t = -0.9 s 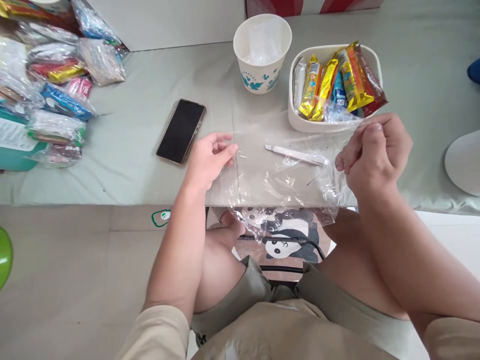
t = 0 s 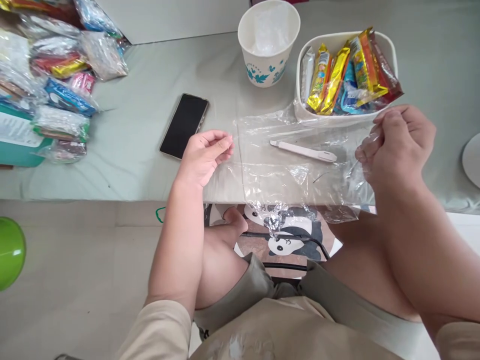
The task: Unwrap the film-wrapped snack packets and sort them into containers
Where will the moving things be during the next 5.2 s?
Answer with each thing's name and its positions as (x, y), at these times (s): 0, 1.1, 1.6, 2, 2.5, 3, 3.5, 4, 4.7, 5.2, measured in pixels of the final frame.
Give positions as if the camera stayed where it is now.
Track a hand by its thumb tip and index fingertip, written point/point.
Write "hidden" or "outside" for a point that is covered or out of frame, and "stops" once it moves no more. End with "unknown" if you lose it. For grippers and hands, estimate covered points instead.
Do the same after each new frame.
clear plastic film sheet: (300, 168) (299, 170) (294, 171) (286, 166) (302, 177) (307, 182) (300, 186) (290, 192) (332, 161) (303, 169)
left hand: (237, 137)/(229, 140) (236, 143)/(218, 145) (231, 142)/(214, 144) (217, 125)/(202, 124) (264, 208)/(261, 225) (255, 209)/(248, 225) (245, 211)/(236, 230) (272, 240)/(279, 249) (280, 133)/(284, 140) (281, 148)/(278, 157)
right hand: (379, 114)/(379, 125) (370, 119)/(368, 131) (365, 116)/(363, 133) (361, 117)/(354, 131) (368, 131)/(359, 132) (452, 176)/outside (399, 194)/(370, 199) (355, 183)/(367, 158) (404, 143)/(435, 111) (324, 154)/(335, 133)

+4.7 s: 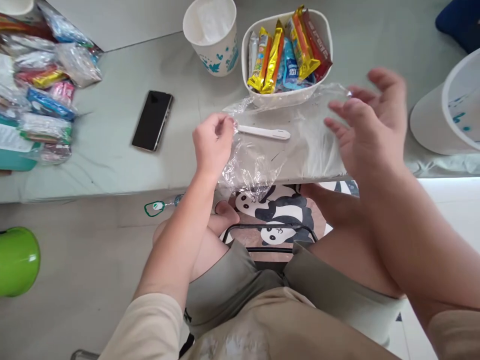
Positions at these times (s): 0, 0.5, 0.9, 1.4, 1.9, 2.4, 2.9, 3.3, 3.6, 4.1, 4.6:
clear plastic film sheet: (281, 140) (257, 151) (253, 163) (257, 170) (257, 161) (246, 157) (242, 165) (238, 175) (231, 172) (227, 173) (221, 159)
left hand: (232, 118)/(238, 126) (221, 129)/(227, 140) (175, 127)/(203, 148) (175, 133)/(175, 141) (199, 157)/(203, 168) (200, 167)/(201, 159) (199, 167)/(197, 158) (187, 168)/(183, 153) (182, 174)/(173, 154) (190, 199)/(183, 169) (164, 162)/(172, 175)
right hand: (332, 113)/(361, 81) (279, 135)/(288, 115) (291, 124)/(305, 126) (295, 116)/(318, 117) (303, 124)/(315, 114) (298, 169)/(286, 146) (275, 191)/(259, 197) (298, 166)/(282, 173) (275, 187)/(260, 183) (267, 175)/(261, 184) (264, 144)/(264, 140)

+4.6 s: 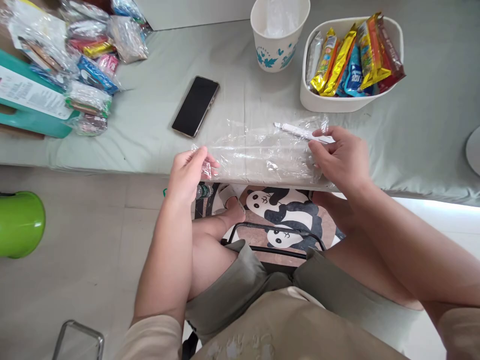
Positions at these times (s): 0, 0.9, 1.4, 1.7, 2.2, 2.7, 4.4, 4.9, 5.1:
clear plastic film sheet: (264, 153) (259, 157) (265, 157) (275, 162) (276, 153) (318, 170) (325, 155) (314, 132) (294, 139)
left hand: (206, 147)/(213, 162) (227, 178)/(240, 154) (197, 162)/(213, 154) (195, 139)/(195, 137) (200, 135)/(202, 134) (285, 148)/(286, 129) unknown
right hand: (309, 144)/(309, 140) (287, 176)/(274, 159) (326, 156)/(316, 158) (334, 126)/(343, 117) (328, 139)/(337, 116) (347, 141)/(336, 118) (386, 131)/(412, 96) (324, 132)/(373, 65) (310, 133)/(342, 84)

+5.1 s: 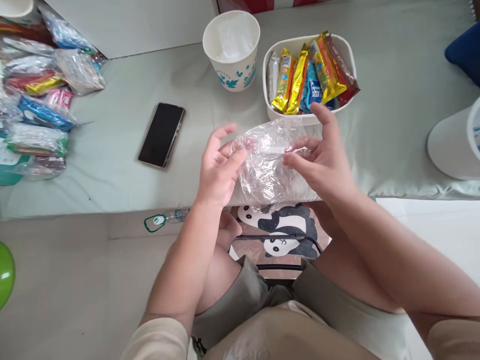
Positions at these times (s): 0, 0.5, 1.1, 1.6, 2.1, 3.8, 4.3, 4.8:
clear plastic film sheet: (266, 163) (257, 187) (265, 190) (270, 183) (258, 189) (253, 173) (247, 174) (279, 214)
left hand: (248, 150)/(236, 128) (249, 156)/(253, 147) (262, 170)/(263, 159) (255, 165)/(245, 138) (239, 142)/(248, 155) (237, 151)/(248, 156) unknown
right hand: (281, 155)/(303, 105) (268, 174)/(269, 161) (272, 178)/(282, 180) (275, 161)/(293, 173) (279, 163)/(287, 182) (264, 198)/(243, 188) (260, 207)/(241, 184) (287, 185)/(272, 163)

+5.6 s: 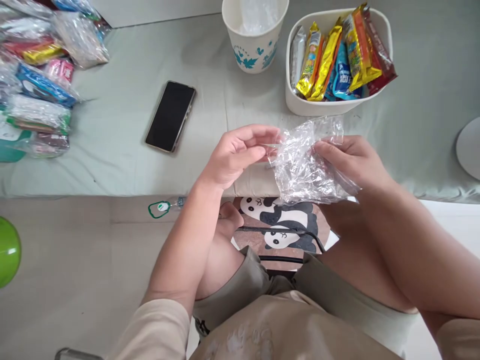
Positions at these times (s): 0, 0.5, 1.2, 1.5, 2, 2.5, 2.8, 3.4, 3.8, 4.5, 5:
clear plastic film sheet: (309, 162) (307, 158) (296, 159) (290, 157) (295, 151) (298, 159) (279, 156) (295, 148) (279, 147) outside hidden
left hand: (271, 144)/(277, 133) (260, 125)/(258, 126) (276, 142)/(264, 144) (265, 119)/(259, 124) (280, 138)/(271, 137) (265, 122)/(270, 137) (269, 149)/(269, 117) (279, 142)/(283, 134) (292, 150)/(283, 144) (247, 124)/(243, 124) (130, 106)/(141, 113)
right hand: (309, 146)/(311, 160) (310, 139)/(314, 157) (301, 145)/(314, 167) (305, 138)/(316, 173) (302, 146)/(306, 161) (347, 139)/(316, 153) (312, 158)/(305, 157) (291, 168)/(300, 178) (292, 154)/(287, 154) outside (205, 27)/(233, 23)

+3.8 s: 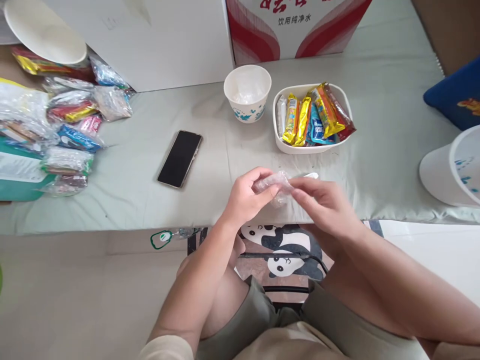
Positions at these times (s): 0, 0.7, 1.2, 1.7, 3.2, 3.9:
clear plastic film sheet: (275, 185) (255, 68) hidden hidden hidden hidden
white utility knife: (304, 178) (304, 178) (304, 178) hidden (290, 183) (283, 180)
film-wrapped blue snack packet: (79, 138) (79, 138) (79, 138) (81, 143) (247, 165) (260, 168)
left hand: (286, 188)/(278, 181) (248, 170)/(244, 168) (158, 163)/(165, 166) (120, 183)/(117, 193) (236, 157)/(244, 150) (252, 176)/(251, 151)
right hand: (285, 192)/(281, 191) (269, 84)/(259, 75) (212, 96)/(233, 94) (77, 153)/(76, 141) (285, 186)/(286, 183) (278, 185)/(272, 186)

